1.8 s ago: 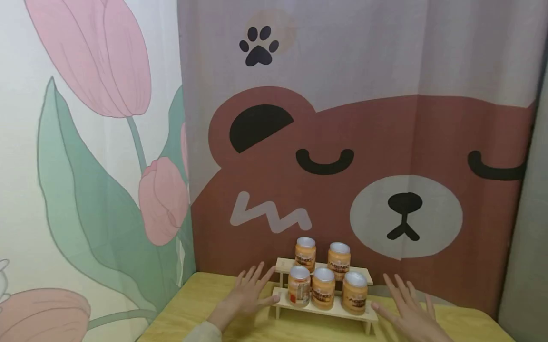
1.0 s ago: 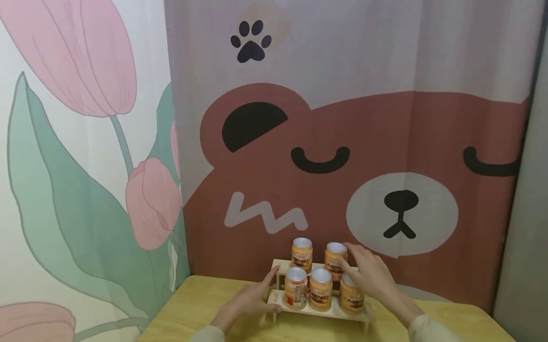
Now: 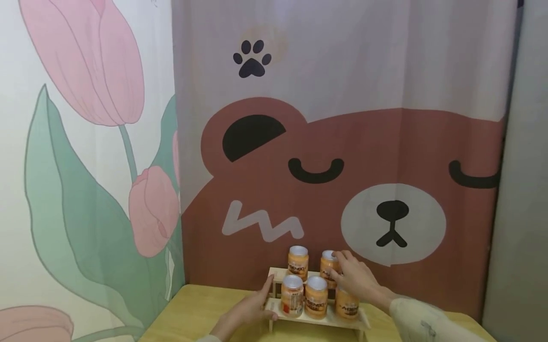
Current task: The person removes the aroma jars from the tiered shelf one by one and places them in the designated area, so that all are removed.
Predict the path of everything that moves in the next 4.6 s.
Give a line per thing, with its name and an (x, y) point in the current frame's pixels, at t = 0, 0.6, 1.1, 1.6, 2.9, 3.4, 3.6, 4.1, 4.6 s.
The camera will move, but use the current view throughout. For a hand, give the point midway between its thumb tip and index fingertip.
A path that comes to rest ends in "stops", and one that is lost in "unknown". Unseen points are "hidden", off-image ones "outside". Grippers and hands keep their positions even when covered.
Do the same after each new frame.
orange aroma jar with white lid: (330, 266) (330, 266) (330, 265) (331, 265) (373, 255) (394, 266) (399, 270) (409, 277) (427, 294)
right hand: (333, 264) (330, 265) (331, 266) (331, 265) (374, 253) (394, 263) (399, 267) (411, 275) (429, 289)

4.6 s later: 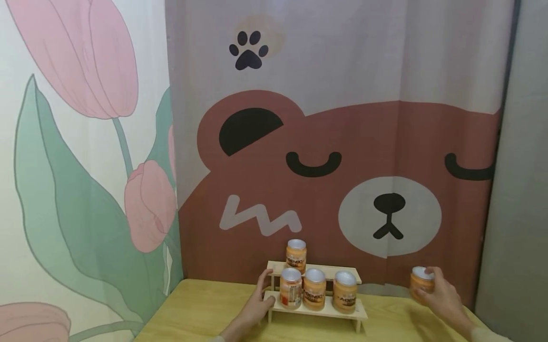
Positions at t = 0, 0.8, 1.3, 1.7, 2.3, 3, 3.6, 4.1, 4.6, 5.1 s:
orange aroma jar with white lid: (422, 285) (438, 300) (440, 303) (438, 304) (442, 304) stops
right hand: (424, 281) (443, 298) (445, 302) (440, 285) (391, 262) (337, 252) (311, 251) (302, 253) (299, 254) (297, 255)

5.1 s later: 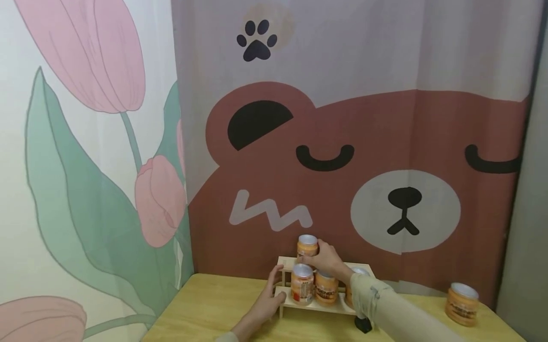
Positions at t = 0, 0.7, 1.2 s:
orange aroma jar with white lid: (307, 250) (313, 251) (326, 250)
right hand: (308, 251) (314, 253) (326, 253)

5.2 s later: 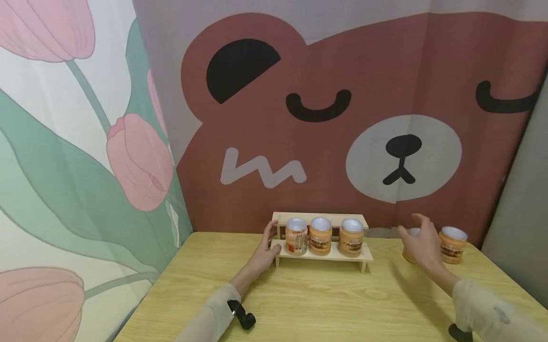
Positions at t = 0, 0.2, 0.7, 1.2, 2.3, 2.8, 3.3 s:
right hand: (411, 219) (402, 218) (382, 225) (365, 230) (353, 239) (354, 241) (358, 242)

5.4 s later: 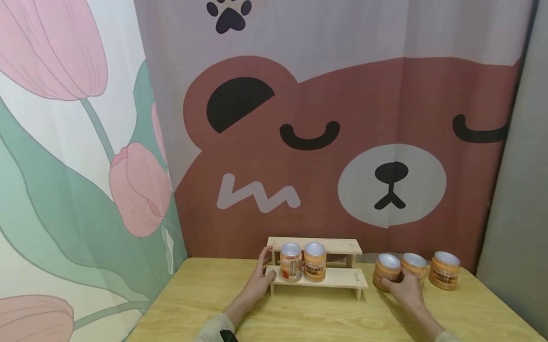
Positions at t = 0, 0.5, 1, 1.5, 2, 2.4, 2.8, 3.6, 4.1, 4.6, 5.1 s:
right hand: (390, 275) (389, 274) (386, 252) (347, 251) (314, 264) (319, 263) (319, 264) (323, 266) (323, 264) (324, 268) (324, 263)

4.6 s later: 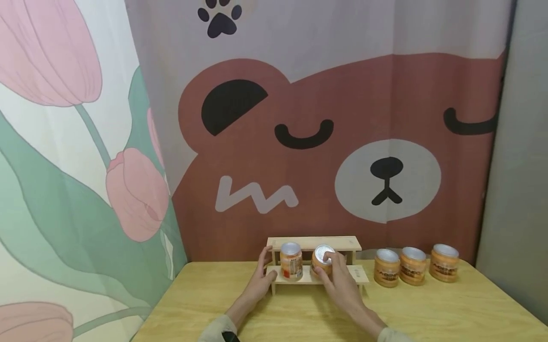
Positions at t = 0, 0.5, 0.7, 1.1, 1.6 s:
orange aroma jar with white lid: (323, 262) (324, 262) (324, 263) (339, 254) (383, 255)
right hand: (323, 265) (323, 260) (324, 258) (341, 249) (380, 248)

